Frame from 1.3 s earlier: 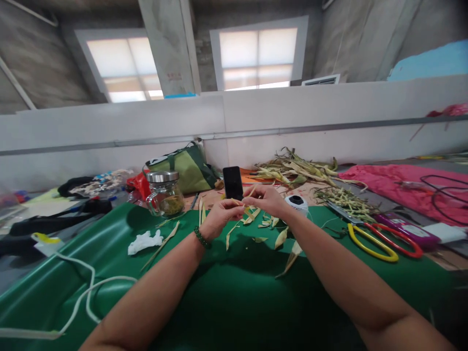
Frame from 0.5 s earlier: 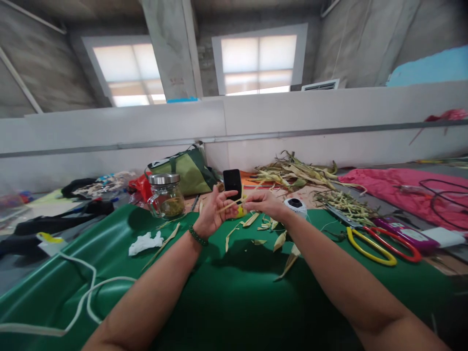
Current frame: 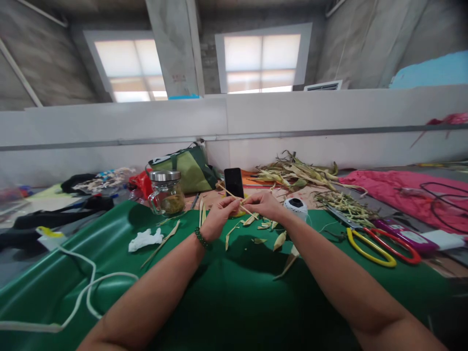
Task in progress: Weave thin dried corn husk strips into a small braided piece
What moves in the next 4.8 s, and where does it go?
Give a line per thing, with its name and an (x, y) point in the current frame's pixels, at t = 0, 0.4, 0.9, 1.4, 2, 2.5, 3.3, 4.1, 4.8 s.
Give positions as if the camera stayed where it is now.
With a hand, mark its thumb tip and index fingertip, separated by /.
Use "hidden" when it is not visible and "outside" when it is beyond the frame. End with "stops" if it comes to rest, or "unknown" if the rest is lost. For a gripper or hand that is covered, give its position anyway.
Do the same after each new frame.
left hand: (245, 201)/(245, 203) (248, 202)/(250, 206) (244, 199)/(246, 204) (245, 203)/(245, 202) (250, 205)/(247, 208) (253, 212)/(250, 215) (244, 208)/(243, 209) (240, 197)/(244, 205) (240, 197)/(239, 199)
right hand: (239, 209)/(243, 212) (240, 213)/(249, 216) (242, 210)/(246, 213) (242, 205)/(242, 209) (241, 202)/(248, 207) (246, 197)/(253, 208) (252, 198)/(256, 202) (256, 182)/(254, 193) (242, 203)/(239, 205)

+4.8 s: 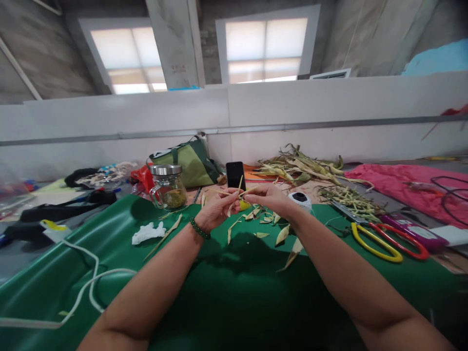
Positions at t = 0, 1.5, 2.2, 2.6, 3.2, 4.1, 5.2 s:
left hand: (242, 191)/(241, 193) (243, 193)/(243, 194) (240, 191)/(236, 192) (238, 190)/(235, 191) (243, 199)/(243, 204) (245, 198)/(244, 190) (247, 200)/(246, 190)
right hand: (244, 197)/(241, 199) (242, 201)/(240, 201) (255, 187)/(258, 193) (253, 189)/(256, 196) (243, 194)/(243, 190) (241, 195)/(242, 199) (258, 178)/(262, 176)

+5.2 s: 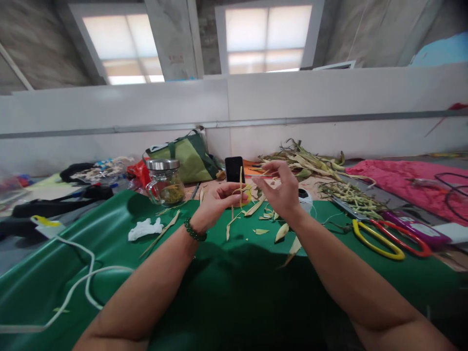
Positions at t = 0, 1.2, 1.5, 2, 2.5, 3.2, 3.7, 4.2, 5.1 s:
thin corn husk strip braid: (241, 190) (234, 189) (234, 191) (245, 178) (236, 188) (237, 196) (237, 189) (237, 190) (243, 192)
left hand: (246, 197)/(246, 186) (235, 183)/(236, 186) (239, 188)/(235, 190) (228, 188)/(239, 165) (241, 187)/(243, 183) (244, 195)/(247, 195) (243, 193)/(243, 181) (243, 192)/(242, 185) (247, 198)/(251, 194)
right hand: (258, 174)/(262, 171) (235, 198)/(239, 209) (234, 202)/(241, 215) (242, 185)/(241, 193) (242, 185)/(245, 195) (237, 198)/(235, 191) (239, 190)/(241, 194) (241, 192)/(242, 195) (240, 190)/(248, 196)

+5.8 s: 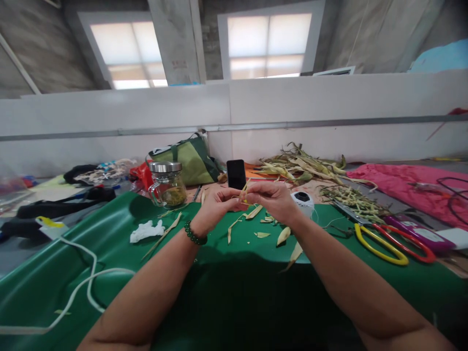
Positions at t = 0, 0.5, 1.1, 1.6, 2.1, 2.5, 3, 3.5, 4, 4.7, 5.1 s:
left hand: (246, 201)/(248, 197) (251, 200)/(251, 201) (251, 202)/(249, 205) (247, 206)/(248, 192) (244, 205)/(245, 184) (253, 201)/(244, 185) (251, 194)/(243, 199) (248, 191)/(246, 192) (246, 191)/(249, 193) (252, 201)/(243, 205) (253, 201)/(242, 208)
right hand: (244, 197)/(245, 198) (247, 198)/(244, 201) (239, 201)/(241, 205) (242, 201)/(247, 205) (240, 199)/(244, 195) (241, 196)/(248, 199) (244, 193)/(251, 197) (248, 189)/(249, 192) (252, 187)/(252, 182) (246, 204)/(248, 199) (245, 210)/(249, 208)

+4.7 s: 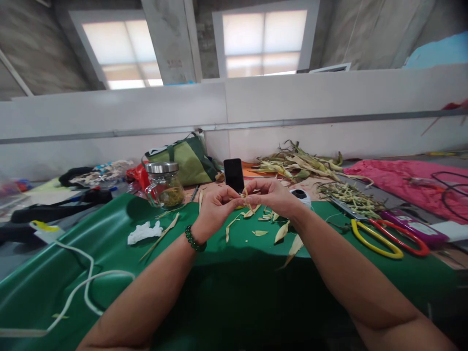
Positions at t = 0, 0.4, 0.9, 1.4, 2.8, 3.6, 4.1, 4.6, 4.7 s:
thin corn husk strip braid: (244, 196) (246, 198) (244, 200) (244, 201) (241, 196) (231, 188) (239, 191) (240, 195) (240, 196)
left hand: (249, 199)/(240, 203) (249, 199)/(239, 207) (250, 201)/(239, 210) (253, 213)/(256, 194) (250, 203)/(247, 202) (235, 186)/(232, 186) (241, 191)/(241, 189) (244, 197)/(240, 196) (245, 197)/(243, 198)
right hand: (242, 203)/(245, 198) (241, 208)/(246, 206) (243, 207)/(247, 208) (240, 202)/(244, 207) (243, 196)/(246, 198) (233, 204)/(242, 218) (248, 176)/(246, 198) (243, 196)/(255, 209) (242, 196)/(253, 209)

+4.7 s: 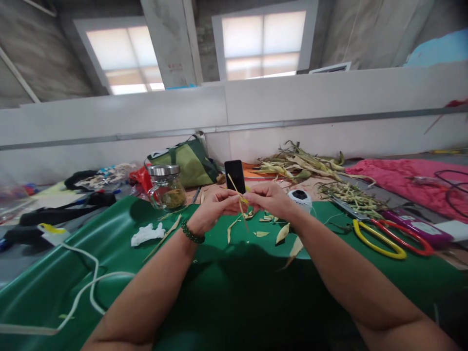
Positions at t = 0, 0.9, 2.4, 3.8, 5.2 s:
thin corn husk strip braid: (241, 197) (230, 192) (238, 197) (239, 207) (237, 203)
left hand: (246, 198)/(244, 200) (238, 188)/(235, 187) (239, 198)/(244, 200) (245, 210)/(244, 212) (239, 200)/(242, 211)
right hand: (243, 197)/(254, 210) (228, 208)/(236, 221) (243, 189)/(245, 203) (241, 205)/(242, 207) (243, 198)/(246, 203)

